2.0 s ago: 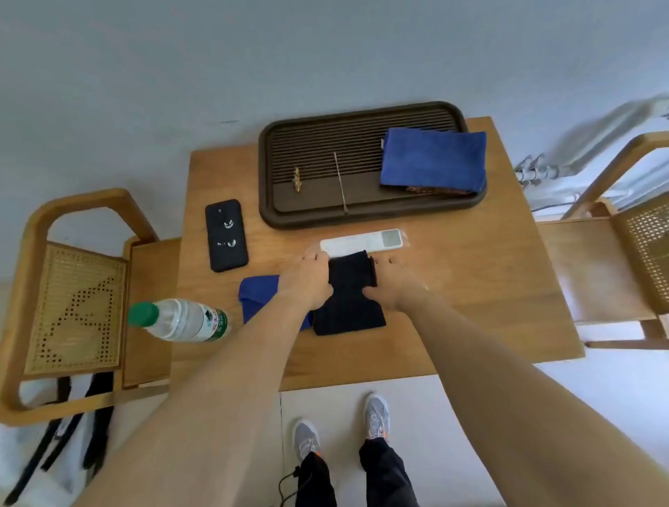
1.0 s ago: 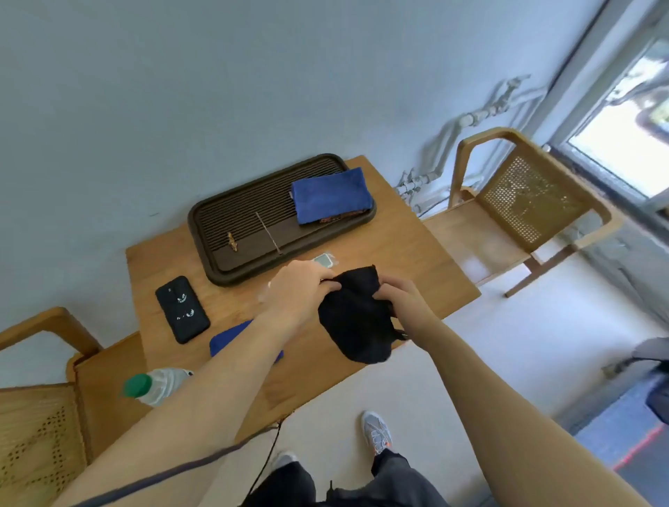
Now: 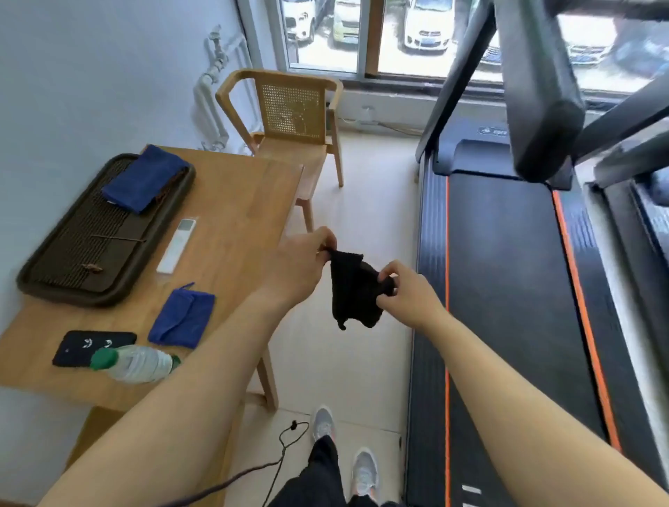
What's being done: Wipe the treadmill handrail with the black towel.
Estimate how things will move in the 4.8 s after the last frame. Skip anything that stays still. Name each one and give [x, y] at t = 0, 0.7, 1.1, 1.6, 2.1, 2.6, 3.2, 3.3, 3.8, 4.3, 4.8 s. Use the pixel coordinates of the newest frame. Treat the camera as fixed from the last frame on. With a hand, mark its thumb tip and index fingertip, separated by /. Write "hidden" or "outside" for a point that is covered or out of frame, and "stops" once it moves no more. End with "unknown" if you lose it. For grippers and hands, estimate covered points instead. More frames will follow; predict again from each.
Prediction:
black towel: [355, 291] [529, 383] [620, 380] outside [538, 104] [542, 81] [536, 34] [539, 40] [559, 103] [559, 106] [553, 110]
left hand: [328, 248]/[333, 247] [474, 368]/[473, 346] [530, 313]/[552, 319] outside/[646, 164] [527, 29]/[502, 42] [542, 59]/[528, 88] [544, 5]/[520, 43] [546, 23]/[517, 60] [542, 106]/[543, 111] [535, 137]/[542, 127] [530, 126]/[536, 129]
right hand: [384, 300]/[380, 285] [585, 355]/[571, 358] outside outside [600, 45]/[589, 47] [562, 65]/[553, 87] [550, 13]/[539, 37] [555, 20]/[542, 43] [569, 125]/[561, 125] [562, 134]/[575, 95] [571, 102]/[553, 106]

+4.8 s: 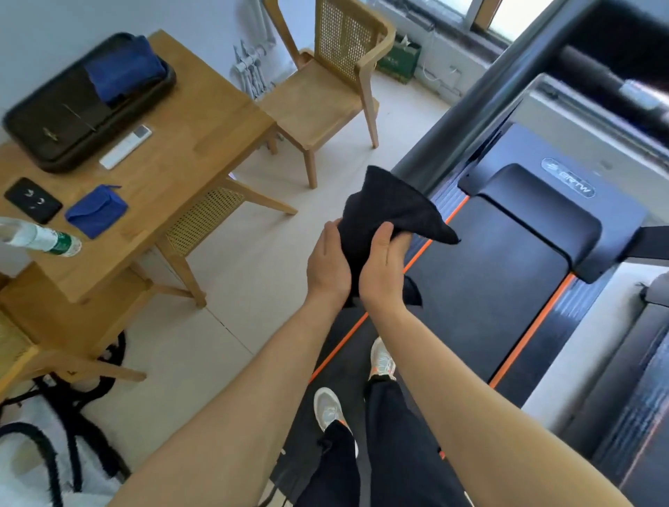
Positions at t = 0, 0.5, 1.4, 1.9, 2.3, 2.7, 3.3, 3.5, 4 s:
black towel: [382, 217] [437, 163] [524, 63] [512, 77] [559, 21] [571, 19] [569, 22] [584, 4] outside
left hand: [333, 223]/[356, 226] [428, 122]/[412, 152] [522, 27]/[505, 68] [502, 65]/[483, 92] [546, 11]/[532, 32] outside/[566, 1] outside/[550, 18] outside/[562, 17] outside
right hand: [389, 222]/[406, 210] [465, 127]/[467, 144] [542, 54]/[530, 77] [503, 89]/[529, 76] [554, 30]/[568, 41] [588, 7]/[571, 24] outside/[566, 22] [584, 0]/[575, 19] outside

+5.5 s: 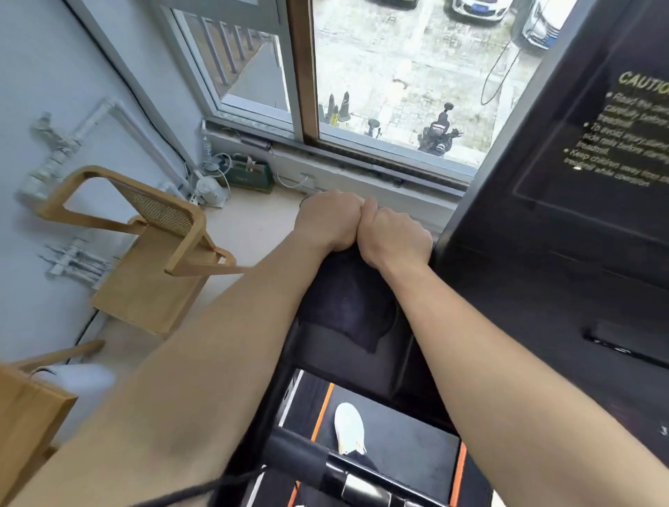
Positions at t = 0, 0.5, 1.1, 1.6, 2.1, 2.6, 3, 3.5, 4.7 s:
black towel: [347, 287] [344, 305] [324, 322] [337, 341] [344, 334] [348, 325] [344, 331] [353, 311] [346, 318]
left hand: [358, 207]/[357, 213] [346, 295]/[349, 248] [332, 292]/[328, 245] [347, 300]/[312, 247] [343, 304]/[307, 247] [352, 269]/[340, 230] [343, 303]/[310, 241] [362, 285]/[358, 218] [353, 294]/[320, 227]
right hand: [375, 199]/[378, 225] [351, 304]/[385, 264] [340, 310]/[348, 310] [363, 297]/[360, 269] [366, 293]/[362, 256] [385, 277]/[382, 267] [361, 281]/[365, 265] [392, 287]/[396, 272] [384, 310]/[400, 309]

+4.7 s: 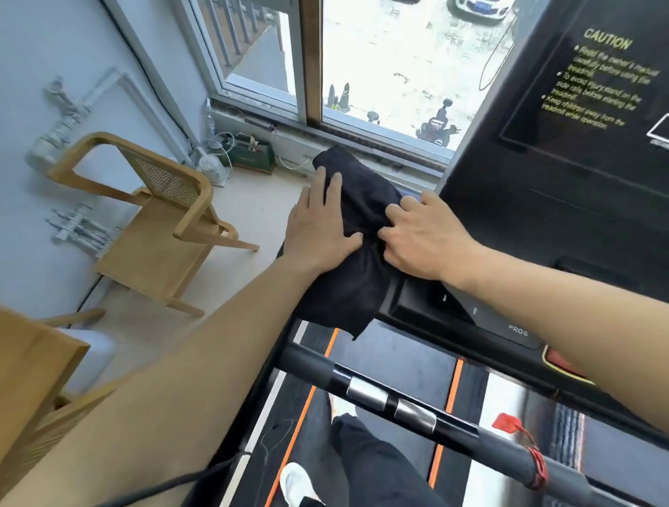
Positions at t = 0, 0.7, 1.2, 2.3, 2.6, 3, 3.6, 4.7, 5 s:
black towel: [353, 253] [358, 252] [349, 247] [335, 247] [349, 252] [357, 236] [362, 236] [326, 373] [326, 473]
left hand: [359, 234]/[334, 174] [365, 248]/[349, 182] [351, 247]/[347, 181] [343, 238]/[336, 179] [358, 246]/[349, 185] [362, 223]/[355, 171] [390, 190]/[386, 170] [303, 396]/[316, 372] [294, 480]/[311, 431]
right hand: [387, 244]/[401, 246] [380, 244]/[397, 247] [369, 259]/[381, 267] [346, 262]/[345, 241] [373, 278]/[388, 271] [351, 276]/[376, 237] [381, 222]/[412, 185] [344, 393]/[374, 333] [362, 465]/[356, 441]

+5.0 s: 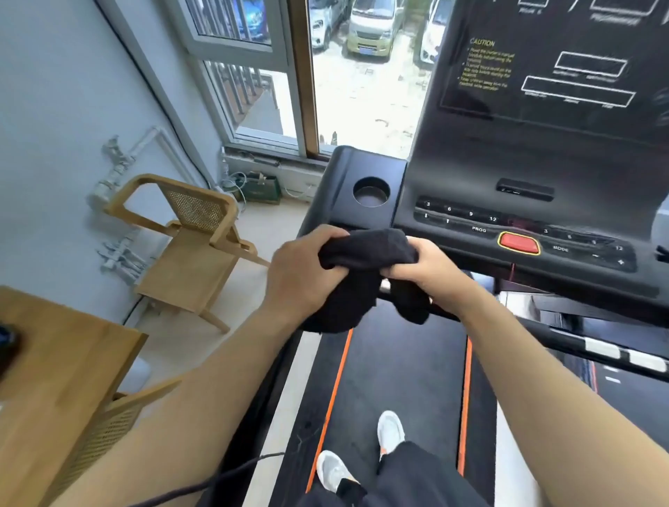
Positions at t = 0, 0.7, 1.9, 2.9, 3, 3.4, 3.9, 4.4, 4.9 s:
black towel: [361, 272] [362, 289] [374, 280] [414, 317] [421, 324] [441, 325] [450, 330] [460, 326] [455, 308]
left hand: [344, 264]/[350, 235] [349, 290]/[349, 276] [349, 284]/[357, 279] [403, 311]/[399, 296] [410, 312]/[405, 297] [432, 322]/[426, 312] [445, 325]/[442, 313] [446, 322]/[444, 311] [444, 317]/[448, 304]
right hand: [381, 275]/[376, 262] [368, 303]/[379, 285] [395, 293]/[391, 286] [415, 316]/[422, 308] [424, 317]/[432, 309] [454, 327]/[453, 323] [459, 329]/[459, 321] [469, 331]/[471, 321] [469, 328]/[472, 318]

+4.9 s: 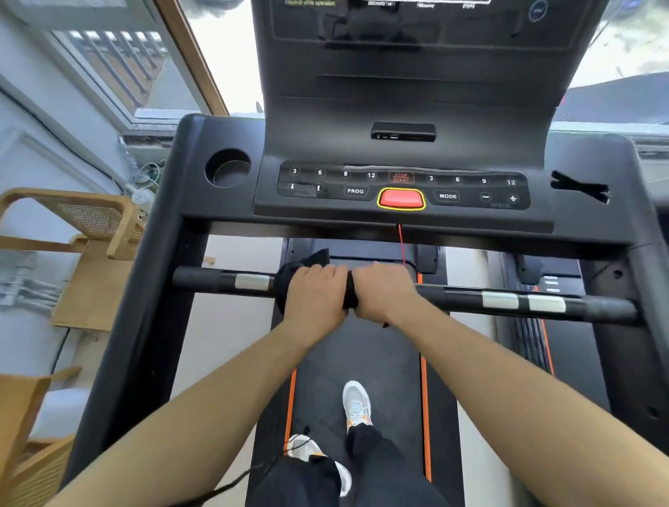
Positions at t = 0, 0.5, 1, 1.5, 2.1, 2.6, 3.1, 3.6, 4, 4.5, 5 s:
black towel: [347, 287] [357, 297] [456, 328] [502, 305] [462, 305] [455, 293] [456, 294] [482, 314] [525, 320] [556, 327] [549, 300]
left hand: [337, 300]/[339, 285] [353, 292]/[352, 285] [448, 285]/[456, 298] [435, 296]/[445, 281] [450, 315]/[442, 304] [431, 298]/[437, 293] [433, 295]/[440, 293] [468, 321]/[458, 304] [512, 327]/[500, 310] [546, 329]/[534, 318] [529, 306]/[537, 300]
right hand: [366, 306]/[366, 295] [373, 320]/[372, 284] [493, 299]/[479, 306] [567, 291]/[546, 283] [466, 314]/[475, 302] [471, 305]/[473, 298] [473, 302]/[474, 299] [488, 320]/[491, 301] [527, 325]/[523, 311] [565, 328]/[565, 315] [580, 312]/[573, 305]

